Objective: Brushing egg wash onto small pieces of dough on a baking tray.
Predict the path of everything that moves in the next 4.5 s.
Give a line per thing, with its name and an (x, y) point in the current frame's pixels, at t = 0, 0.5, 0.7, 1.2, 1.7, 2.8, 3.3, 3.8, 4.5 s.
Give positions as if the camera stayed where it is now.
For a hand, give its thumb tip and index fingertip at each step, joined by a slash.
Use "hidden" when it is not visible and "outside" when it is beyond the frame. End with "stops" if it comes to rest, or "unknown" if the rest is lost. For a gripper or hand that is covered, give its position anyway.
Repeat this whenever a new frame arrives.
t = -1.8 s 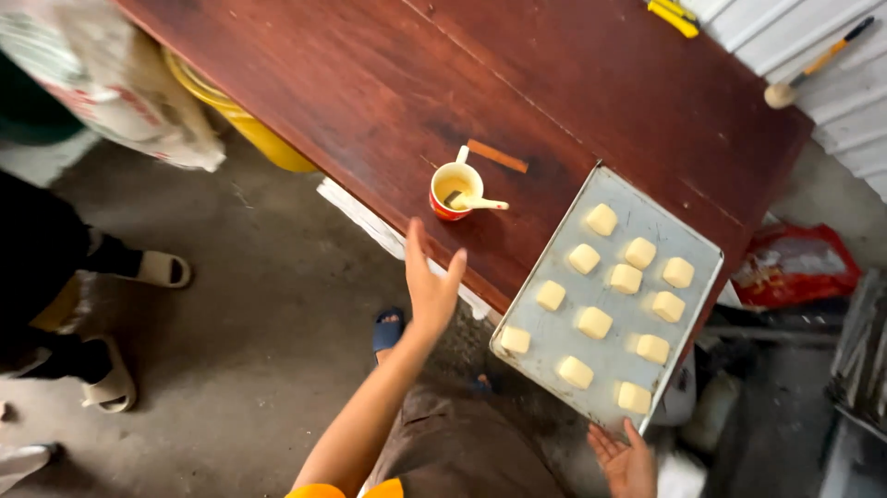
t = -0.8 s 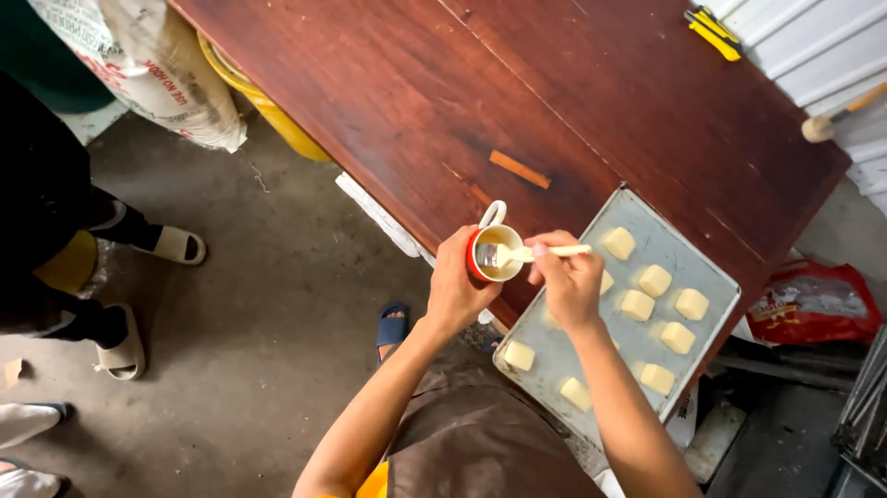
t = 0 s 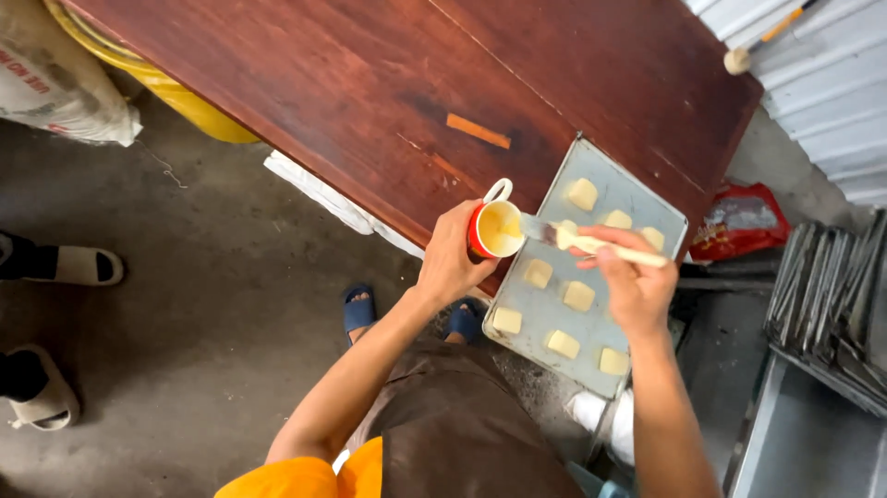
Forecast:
red and white mug: (495, 230) (501, 221) (495, 211) (490, 203) stops
pastry brush with cream handle: (582, 242) (574, 288) (622, 268) (621, 287) (651, 309) (602, 334) (619, 340) (609, 268) (586, 300)
square piece of dough: (506, 320) (506, 320) (506, 320) (506, 320) (514, 322) (536, 321) stops
left hand: (494, 256)/(477, 202) (501, 251)/(485, 195) (503, 235)/(482, 185) (493, 254)/(459, 200) (514, 337)/(530, 305) (526, 328)/(545, 292) (481, 312)/(481, 273) (465, 308)/(459, 270) (445, 305)/(439, 272)
right hand: (612, 243)/(600, 231) (581, 316)/(577, 294) (657, 277)/(647, 265) (658, 285)/(645, 278) (692, 310)/(678, 302) (634, 331)/(623, 324) (649, 338)/(637, 331) (629, 263)/(620, 260) (611, 294)/(601, 289)

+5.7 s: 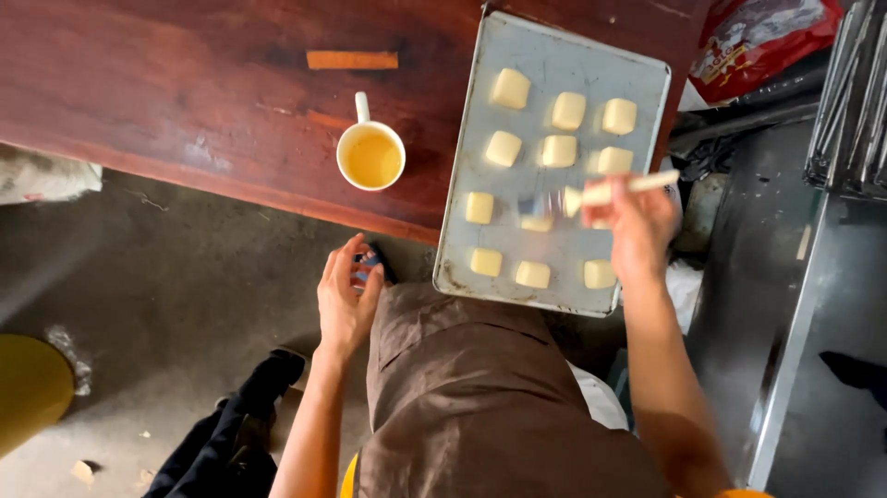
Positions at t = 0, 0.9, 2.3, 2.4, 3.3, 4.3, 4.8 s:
pastry brush with cream handle: (589, 195) (551, 134) (561, 87) (558, 96) (644, 86) (619, 164) (640, 145)
left hand: (377, 269)/(361, 235) (377, 286)/(354, 255) (367, 281)/(345, 253) (366, 274)/(343, 243) (385, 275)/(362, 246) (335, 267)/(304, 222) (319, 298)/(282, 260)
right hand: (612, 185)/(604, 180) (571, 119)/(564, 112) (585, 77)/(579, 69) (574, 90)/(570, 81) (668, 69)/(659, 69) (645, 160)/(642, 154) (668, 132)/(663, 134)

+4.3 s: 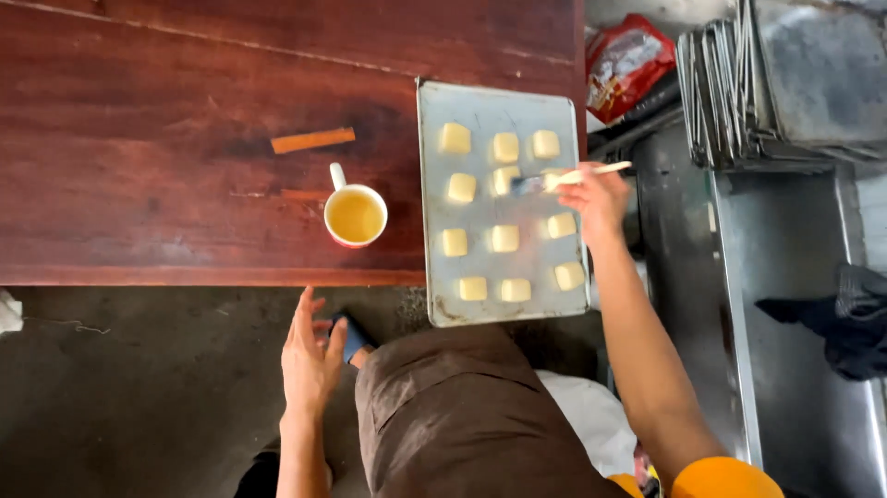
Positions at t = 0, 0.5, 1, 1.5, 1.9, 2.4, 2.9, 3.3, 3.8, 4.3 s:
pastry brush with cream handle: (564, 178) (576, 161) (578, 208) (580, 242) (603, 285) (565, 268) (534, 266) (575, 220) (614, 213) (620, 214)
left hand: (343, 323)/(306, 286) (334, 357)/(291, 328) (427, 368)/(391, 345) (378, 342)/(355, 310) (373, 321)/(358, 287) (399, 361)/(381, 340) (374, 354)/(357, 334) (359, 331)/(342, 307) (420, 335)/(400, 318) (456, 334)/(434, 317)
right hand: (584, 171)/(580, 167) (594, 146)/(591, 148) (597, 196)/(589, 193) (605, 235)/(596, 228) (625, 277)/(618, 272) (579, 257)/(573, 252) (551, 251)/(543, 248) (597, 211)/(589, 208) (633, 205)/(626, 201) (634, 199)/(627, 196)

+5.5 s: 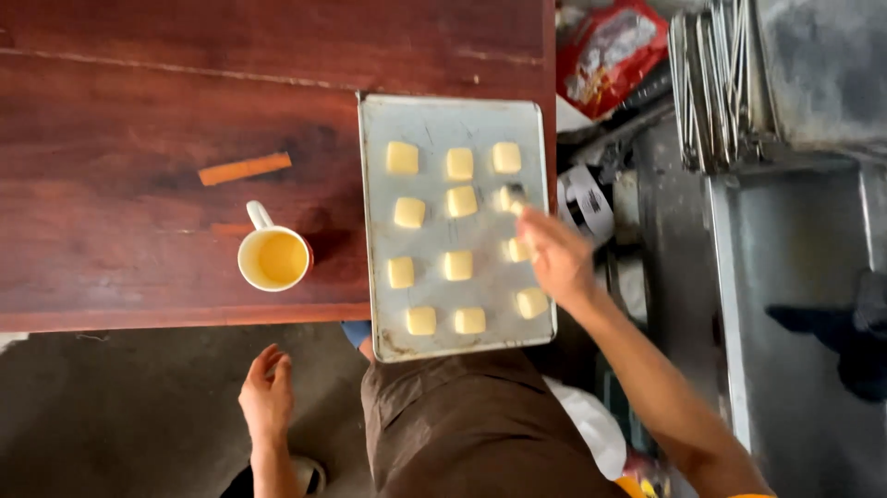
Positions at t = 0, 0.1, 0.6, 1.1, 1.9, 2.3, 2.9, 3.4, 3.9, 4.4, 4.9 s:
pastry brush with cream handle: (518, 209) (509, 229) (503, 192) (522, 195) (553, 288) (551, 285) (601, 309) (570, 284) (459, 230) (297, 253) (297, 244)
left hand: (282, 358)/(273, 347) (277, 359)/(266, 349) (340, 405)/(326, 397) (288, 374)/(277, 365) (363, 381)/(346, 367) (357, 375)/(343, 362) (321, 356)/(312, 340) (326, 392)/(312, 376) (354, 462)/(336, 454) (320, 392)/(316, 374) (379, 335)/(388, 337)
right hand: (533, 238)/(525, 224) (530, 253)/(520, 241) (541, 219)/(532, 207) (533, 214)/(534, 200) (594, 270)/(585, 265) (597, 272)/(588, 265) (634, 304)/(625, 296) (611, 275)/(602, 272) (508, 223)/(496, 217) (282, 279)/(285, 275) (519, 344)/(517, 332)

